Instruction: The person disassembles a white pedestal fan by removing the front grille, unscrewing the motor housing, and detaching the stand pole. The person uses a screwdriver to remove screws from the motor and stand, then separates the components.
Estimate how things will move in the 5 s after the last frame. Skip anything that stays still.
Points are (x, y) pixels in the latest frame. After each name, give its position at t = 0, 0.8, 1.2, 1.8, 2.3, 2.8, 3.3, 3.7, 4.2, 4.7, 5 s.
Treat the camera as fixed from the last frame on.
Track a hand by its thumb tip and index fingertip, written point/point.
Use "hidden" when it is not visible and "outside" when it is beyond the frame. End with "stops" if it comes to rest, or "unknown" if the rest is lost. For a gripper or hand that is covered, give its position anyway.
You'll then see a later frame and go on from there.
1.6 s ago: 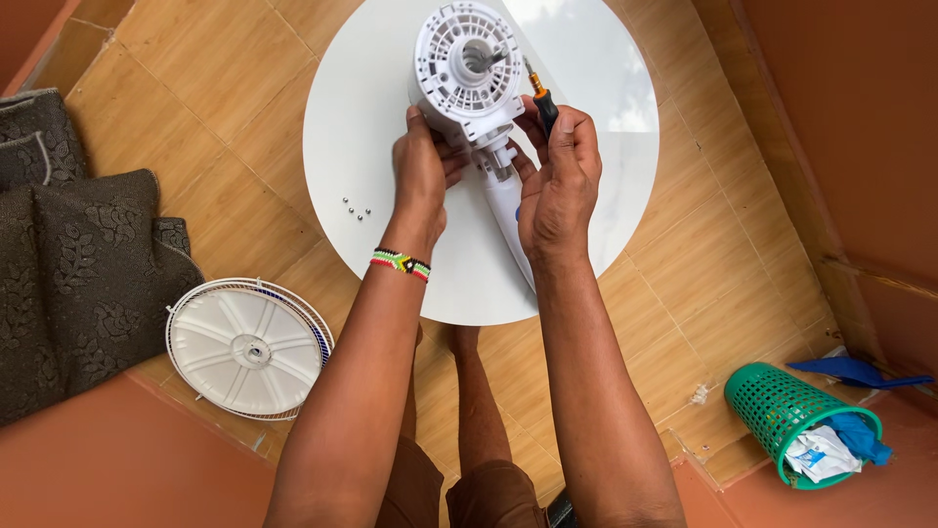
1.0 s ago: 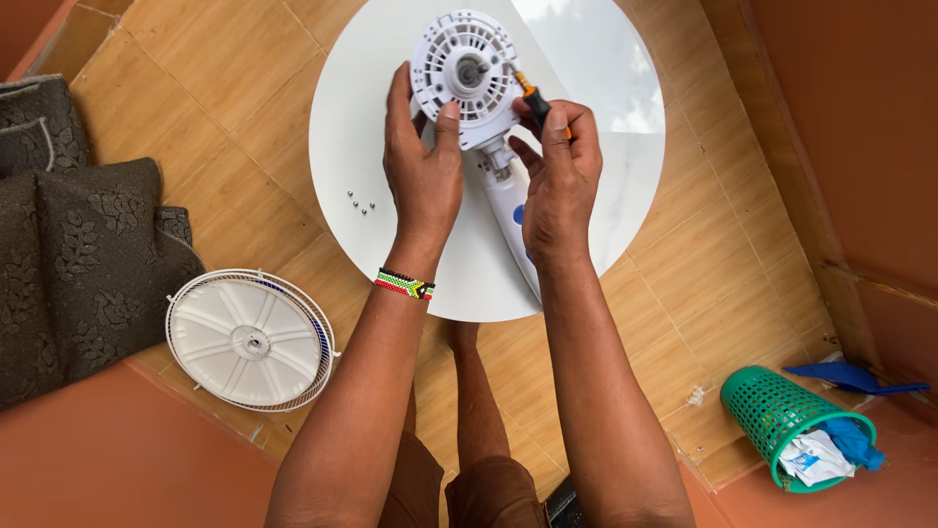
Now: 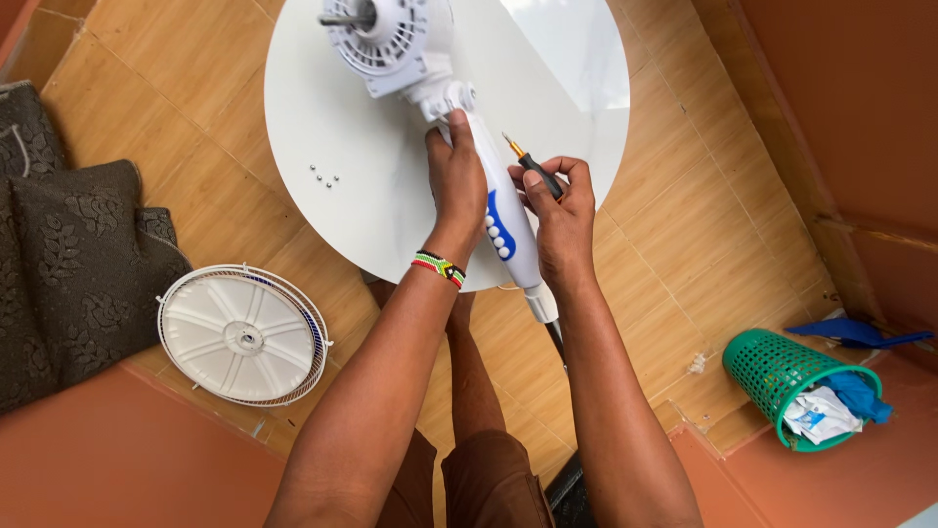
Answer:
white fan motor and control housing: (447, 106) (460, 120) (475, 130) (489, 129) (514, 172) (485, 189) (479, 190) stops
black and orange screwdriver: (531, 164) (544, 168) (546, 203) (612, 224) (627, 263) (585, 247) (559, 243) (555, 242) (560, 252) (561, 235) (564, 244)
white outer stand pole: hidden hidden (581, 405) (594, 369) (630, 426) (589, 491) (559, 489) (551, 497) stops
chrome inner tube: (557, 340) (567, 351) (563, 356) (571, 315) (573, 315) (536, 360) (519, 358) stops
white plastic locking collar: (541, 304) (553, 313) (547, 318) (553, 277) (555, 267) (517, 295) (505, 293) stops
left hand: (456, 110)/(462, 121) (444, 127)/(479, 125) (459, 134)/(478, 152) (526, 264)/(518, 275) (534, 235)/(542, 239) (487, 252)/(518, 264) (483, 251)/(511, 262) (481, 255)/(510, 263) (482, 253)/(510, 264) stops
right hand: (531, 171)/(542, 167) (550, 176)/(553, 177) (556, 208)/(554, 209) (617, 234)/(626, 231) (654, 263)/(638, 254) (609, 235)/(593, 234) (587, 228)/(573, 240) (581, 220)/(574, 257) (575, 250)/(573, 252) (569, 220)/(576, 210) (574, 244)/(575, 212)

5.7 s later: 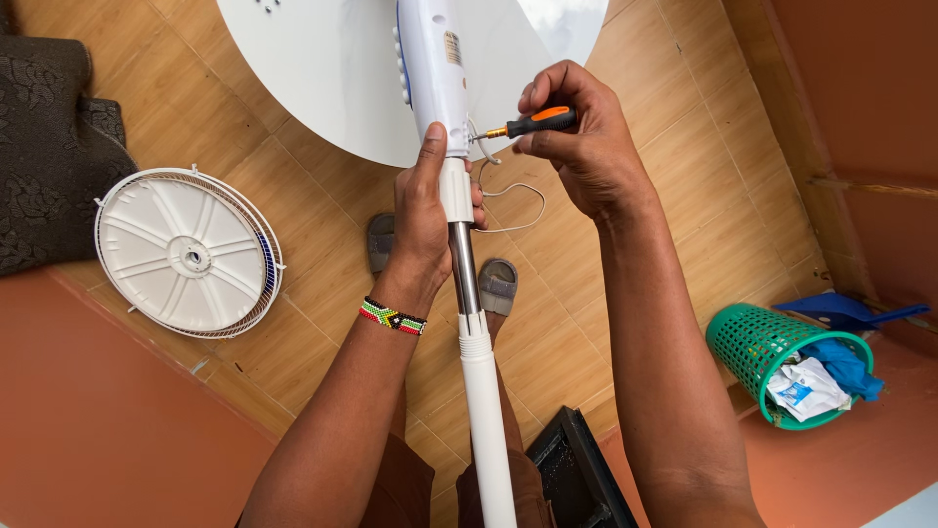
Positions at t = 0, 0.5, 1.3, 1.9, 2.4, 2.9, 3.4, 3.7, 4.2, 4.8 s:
white fan motor and control housing: (432, 63) (430, 64) (434, 62) (429, 61) (426, 63) (428, 70) (430, 75) (430, 74) (431, 63) (421, 47)
black and orange screwdriver: (525, 125) (522, 121) (522, 136) (520, 130) (523, 151) (523, 192) (524, 186) (518, 183) (540, 166) (535, 112)
white outer stand pole: (487, 425) (486, 427) (496, 421) (497, 420) (501, 418) (501, 422) (504, 423) (506, 421) (510, 415) (507, 395)
chrome inner tube: (463, 267) (462, 265) (472, 264) (470, 257) (472, 255) (471, 257) (474, 262) (476, 261) (481, 257) (479, 250)
small metal bolt: (472, 138) (470, 135) (479, 139) (474, 130) (470, 131) (472, 130) (474, 141) (476, 132) (508, 106) (504, 73)
right hand: (515, 133)/(536, 106) (520, 131)/(538, 102) (528, 93)/(524, 115) (524, 106)/(529, 112) (533, 112)/(539, 89) (472, 114)/(478, 140) (475, 128)/(479, 131) (476, 113)/(485, 120) (512, 89)/(502, 94) (509, 56)/(511, 49)

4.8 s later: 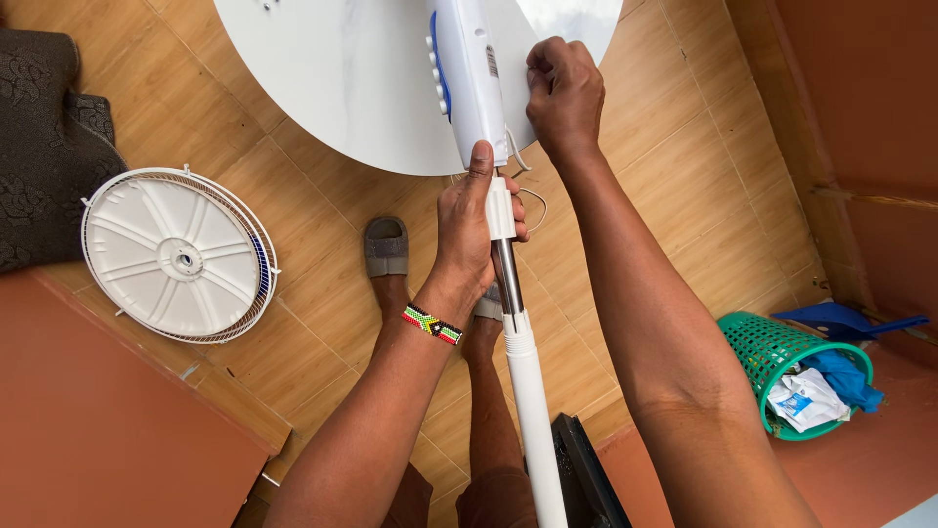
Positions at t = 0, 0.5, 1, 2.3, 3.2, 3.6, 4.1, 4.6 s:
white fan motor and control housing: (466, 70) (469, 71) (464, 76) (480, 100) (448, 0) stops
black and orange screwdriver: (565, 132) (559, 91) hidden hidden hidden hidden hidden hidden
white outer stand pole: (535, 425) (541, 425) (580, 427) (595, 382) (617, 333) (611, 343) (585, 308) (579, 333)
chrome inner tube: (506, 273) (510, 271) (527, 279) (548, 252) (580, 197) (586, 180) (571, 121) (598, 121)
white plastic locking collar: (500, 208) (502, 206) (510, 194) (542, 233) (552, 133) hidden hidden hidden
small metal bolt: (539, 93) (533, 68) (540, 90) stops
left hand: (477, 148)/(508, 189) (479, 146)/(510, 186) (477, 155)/(513, 177) (497, 169)/(508, 197) (555, 105)/(554, 106) (561, 50)/(566, 32) (547, 66)/(567, 33) (586, 202)/(579, 155)
right hand: (535, 70)/(538, 64) (534, 78)/(541, 57) (500, 196)/(525, 195) (526, 231)/(539, 204) (524, 209)/(593, 125) (546, 178)/(579, 156) (542, 111)/(562, 113) (568, 88)/(584, 124)

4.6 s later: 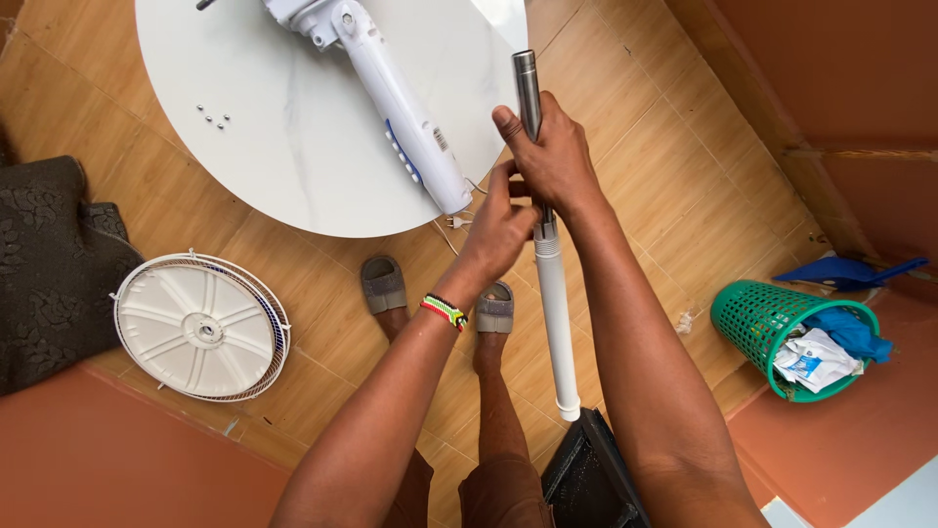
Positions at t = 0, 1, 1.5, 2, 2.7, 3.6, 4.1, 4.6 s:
black and orange screwdriver: hidden (475, 90) (452, 96) (462, 95) stops
white outer stand pole: (557, 323) (528, 303) (528, 296) (529, 300) (561, 364) (569, 355) (546, 290) (533, 244)
chrome inner tube: (532, 129) (432, 88) (422, 94) (417, 108) (506, 245) (505, 254) (432, 145) (416, 61)
small metal bolt: (468, 117) (468, 117) (468, 117) (468, 117) (468, 117) (567, 284) (519, 162) hidden
left hand: (539, 203)/(526, 162) (476, 153)/(468, 146) (467, 151)/(461, 146) (463, 170)/(458, 166) (529, 285)/(524, 283) (533, 292)/(530, 288) (482, 197)/(483, 192) (464, 112)/(468, 116)
right hand: (493, 109)/(523, 133) (461, 87)/(479, 54) (460, 97)/(472, 48) (489, 113)/(503, 87) (557, 278)/(558, 278) (563, 266)/(566, 261) (519, 151)/(525, 134) (511, 105)/(502, 57)

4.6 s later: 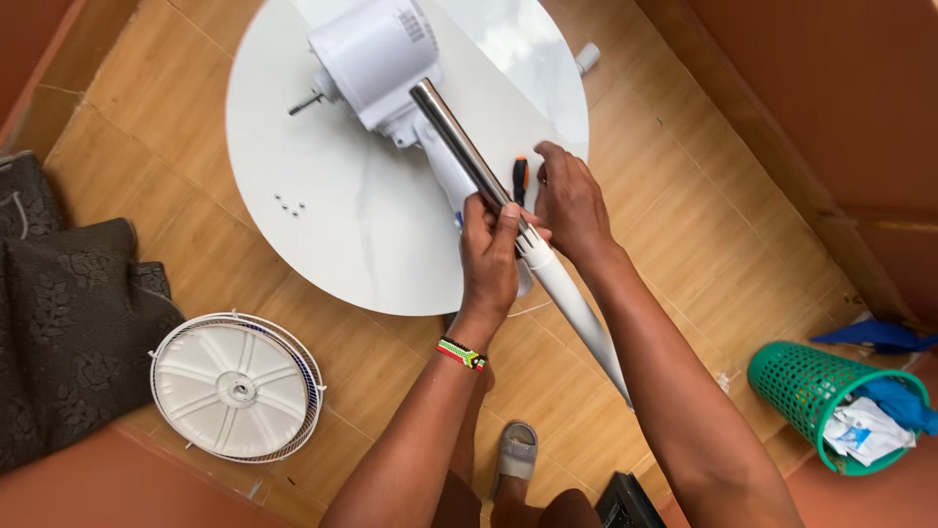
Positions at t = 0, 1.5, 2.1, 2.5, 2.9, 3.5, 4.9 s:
white outer stand pole: (582, 318) (720, 93) (727, 111) (647, 151) (728, 178) outside outside
chrome inner tube: (466, 151) (624, 8) (534, 4) (423, 58) (450, 49) (648, 303) (656, 320)
white plastic locking collar: (586, 57) (631, 16) outside (542, 40) outside stops
left hand: (512, 196)/(512, 197) (664, 35)/(661, 42) (607, 39)/(598, 42) (497, 90)/(501, 86) (542, 93)/(554, 96) (839, 307)/(805, 266) (733, 327)/(663, 317)
right hand: (546, 180)/(540, 141) (614, 40)/(622, 6) (598, 3)/outside (537, 42)/(543, 5) (633, 186)/(614, 117) (842, 314)/(819, 254) (801, 255)/(825, 242)

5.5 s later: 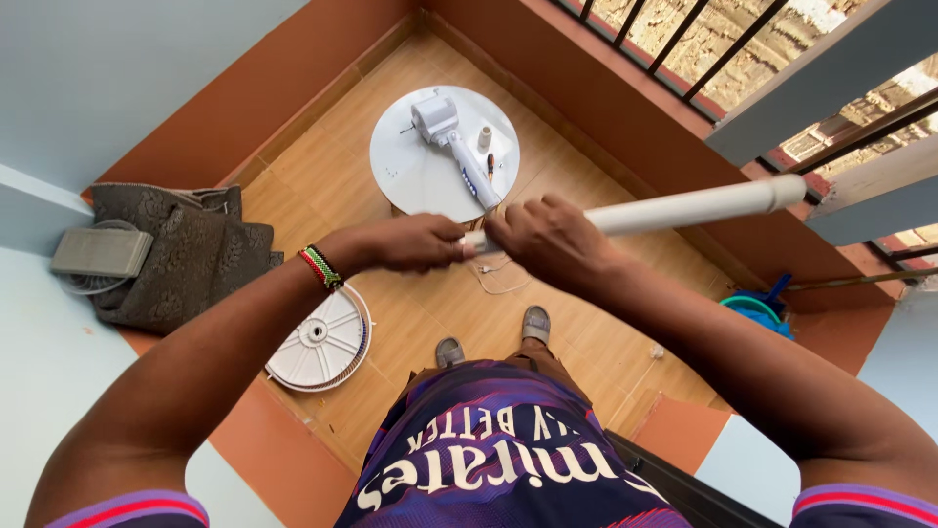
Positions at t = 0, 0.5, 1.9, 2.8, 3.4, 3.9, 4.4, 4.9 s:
white outer stand pole: (645, 216) (617, 173) (651, 197) (601, 167) (488, 204) (421, 187) (468, 140) (376, 143)
chrome inner tube: (447, 251) (437, 227) (495, 178) (463, 212) hidden hidden hidden (529, 177)
left hand: (477, 250)/(451, 253) (465, 223)/(437, 234) (490, 195)/(475, 174) (501, 237)/(487, 205) (484, 187)/(510, 167) (514, 179)/(508, 179) (550, 191)/(545, 183) (398, 136)/(377, 122)
right hand: (509, 238)/(508, 226) (513, 203)/(516, 189) (546, 185)/(543, 171) (493, 203)/(486, 191) (471, 238)/(457, 200) (576, 175)/(554, 184) (551, 188)/(528, 197) (575, 195)/(567, 205)

